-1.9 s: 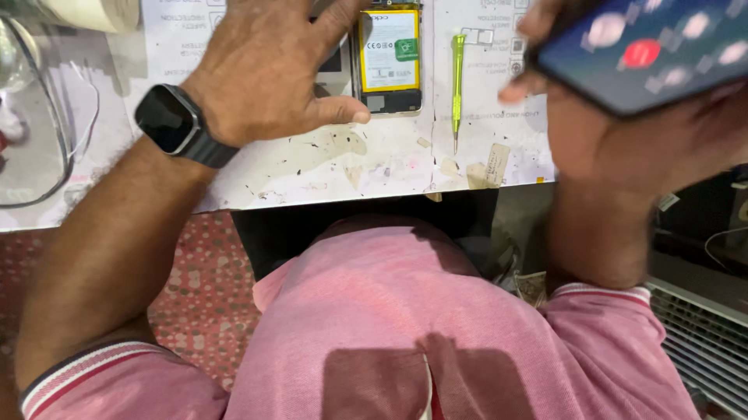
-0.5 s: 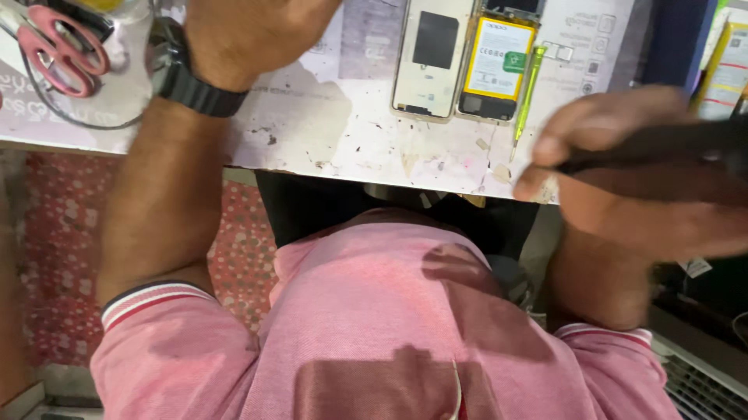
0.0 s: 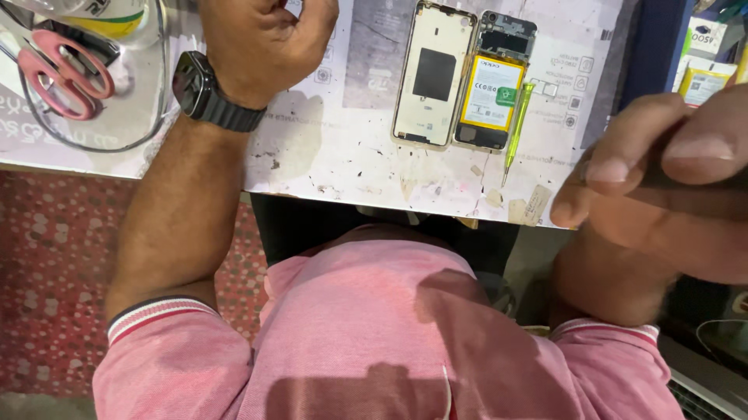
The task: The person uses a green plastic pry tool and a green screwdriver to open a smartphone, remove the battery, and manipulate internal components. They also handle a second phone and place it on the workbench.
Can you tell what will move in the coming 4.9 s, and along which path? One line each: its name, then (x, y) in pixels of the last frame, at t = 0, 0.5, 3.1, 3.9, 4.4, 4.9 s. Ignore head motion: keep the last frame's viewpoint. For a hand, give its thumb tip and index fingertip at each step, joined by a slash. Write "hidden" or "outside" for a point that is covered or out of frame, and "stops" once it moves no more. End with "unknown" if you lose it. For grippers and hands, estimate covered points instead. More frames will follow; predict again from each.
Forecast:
black smartphone with call screen: (690, 187) (692, 62) (607, 84) (591, 70) (594, 67) (587, 65)
right hand: outside/(696, 162) outside/(585, 46) (518, 78)/(490, 65) (531, 96)/(671, 60) (531, 99)/(681, 75) (529, 94)/(672, 68)

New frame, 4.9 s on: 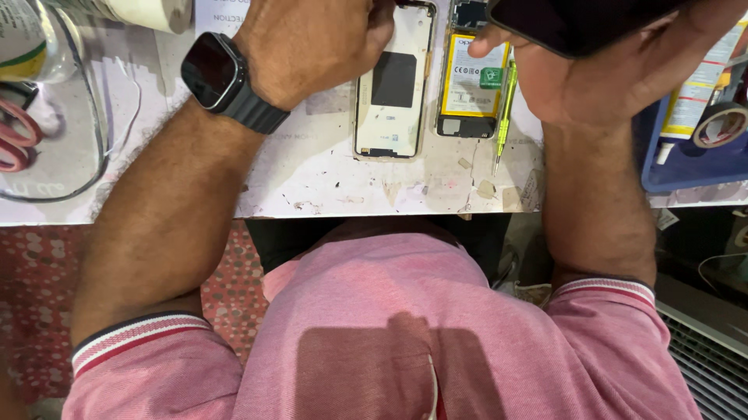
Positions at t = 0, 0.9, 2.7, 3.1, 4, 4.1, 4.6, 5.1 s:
black smartphone with call screen: (579, 23) (588, 2) (549, 3) outside outside outside outside outside
right hand: (517, 59)/(672, 22) (674, 0)/outside (617, 29)/outside outside outside/(376, 4) outside/(370, 13) outside outside

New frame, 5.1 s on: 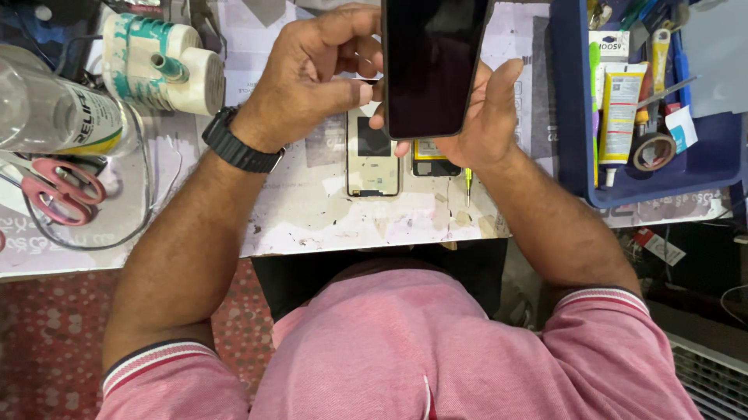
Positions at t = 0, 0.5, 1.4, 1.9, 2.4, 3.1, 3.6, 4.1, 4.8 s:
black smartphone with call screen: (431, 61) (430, 69) (423, 85) (331, 142) (267, 132) (256, 98) stops
metallic green screwdriver: (469, 178) (469, 178) (469, 178) (469, 178) (469, 178) (469, 178) (469, 108) (465, 110) (431, 57)
left hand: (372, 95)/(390, 27) (367, 98)/(379, 50) (362, 81)/(356, 72) unknown
right hand: (531, 64)/(401, 48) (533, 70)/(402, 59) (513, 68)/(388, 70) (361, 118)/(314, 144) (280, 168)/(296, 136) (487, 137)/(484, 111) (477, 134)/(477, 91) (471, 136)/(470, 84) (434, 91)/(429, 61)

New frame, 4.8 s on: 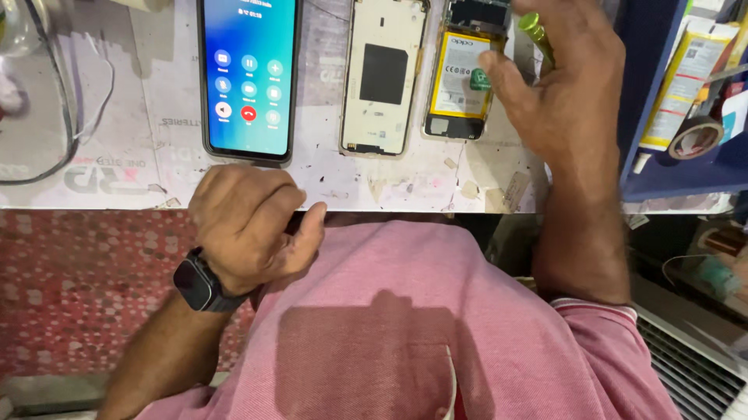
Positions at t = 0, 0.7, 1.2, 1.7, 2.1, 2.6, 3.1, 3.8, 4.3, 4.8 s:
metallic green screwdriver: (538, 35) (548, 51) (553, 60) (560, 56) (604, 80) (509, 33) (502, 72) stops
yellow and white glue tube: (685, 87) (685, 87) (685, 87) (685, 87) (685, 87) (685, 87) (685, 87) (685, 87) (701, 112) (716, 136)
left hand: (320, 198)/(298, 196) (379, 197)/(360, 192) (380, 188)/(354, 198) (378, 181)/(356, 186) (380, 182)/(359, 182) (376, 179)/(361, 177) (364, 180)/(352, 183) (352, 179)/(340, 187) (355, 177)/(341, 182) (355, 174)/(344, 180)
right hand: (513, 67)/(524, 25) (550, 42)/(547, 63) (534, 73)/(528, 67) (535, 68)/(532, 64) (559, 64)/(560, 62) (485, 54)/(530, 2) (571, 128)/(591, 104) (682, 104)/(704, 92) (671, 105)/(688, 103) (705, 102)/(725, 93)

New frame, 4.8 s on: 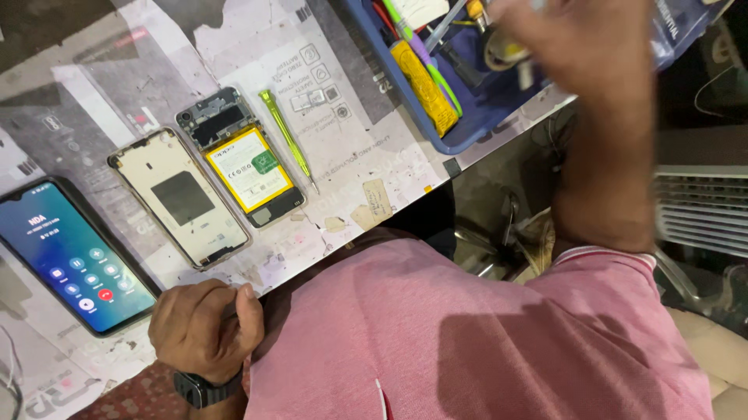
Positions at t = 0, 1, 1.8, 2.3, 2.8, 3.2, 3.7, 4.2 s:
green plastic pry cutter: hidden hidden hidden hidden (394, 87) (387, 78) (442, 81) (297, 107)
yellow and white glue tube: (517, 41) (418, 39) (427, 18) (433, 5) stops
yellow wrapped packet: (424, 87) (424, 87) (424, 87) (424, 87) (434, 45) (396, 36) hidden hidden
left hand: (243, 280)/(231, 294) (242, 283)/(228, 296) (240, 279)/(227, 290) (237, 275)/(227, 288) (236, 273)/(223, 288) (235, 272)/(222, 287) (239, 265)/(222, 281) (238, 276)/(224, 290)
right hand: (487, 18)/(493, 1) outside unknown

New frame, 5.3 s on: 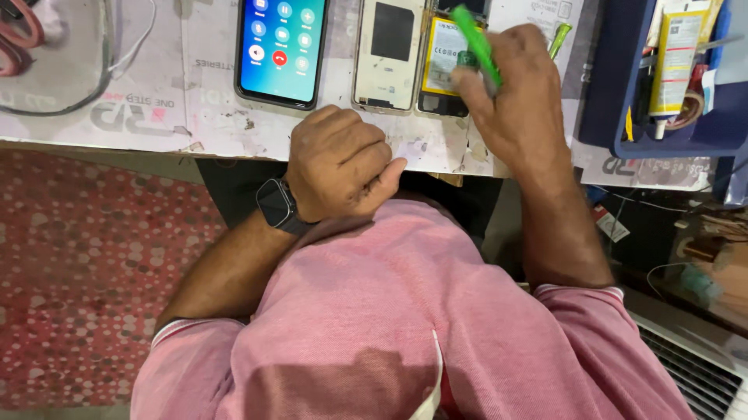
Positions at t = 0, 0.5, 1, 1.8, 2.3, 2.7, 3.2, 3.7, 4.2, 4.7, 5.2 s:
green plastic pry cutter: (478, 47) (517, 47) (559, 57) (532, 73) (522, 62) (518, 40) (488, 35) (469, 41) (459, 50) (477, 49) (477, 48)
left hand: (401, 160)/(383, 157) (401, 151)/(384, 148) (400, 140)/(386, 134) (409, 81)/(411, 67) (410, 92)/(410, 75) (411, 87)/(411, 75) (403, 88)/(411, 76) (404, 88)/(412, 73) (405, 88)/(410, 68) (404, 86)/(410, 64) (406, 97)/(412, 63)
right hand: (469, 75)/(483, 40) (512, 84)/(513, 40) (564, 64)/(566, 27) (500, 77)/(495, 54) (489, 74)/(488, 48) (494, 49)/(486, 39) (487, 22)/(480, 37) (478, 14)/(476, 27) (485, 14)/(473, 30) (499, 15)/(493, 30) (499, 24)/(489, 33)

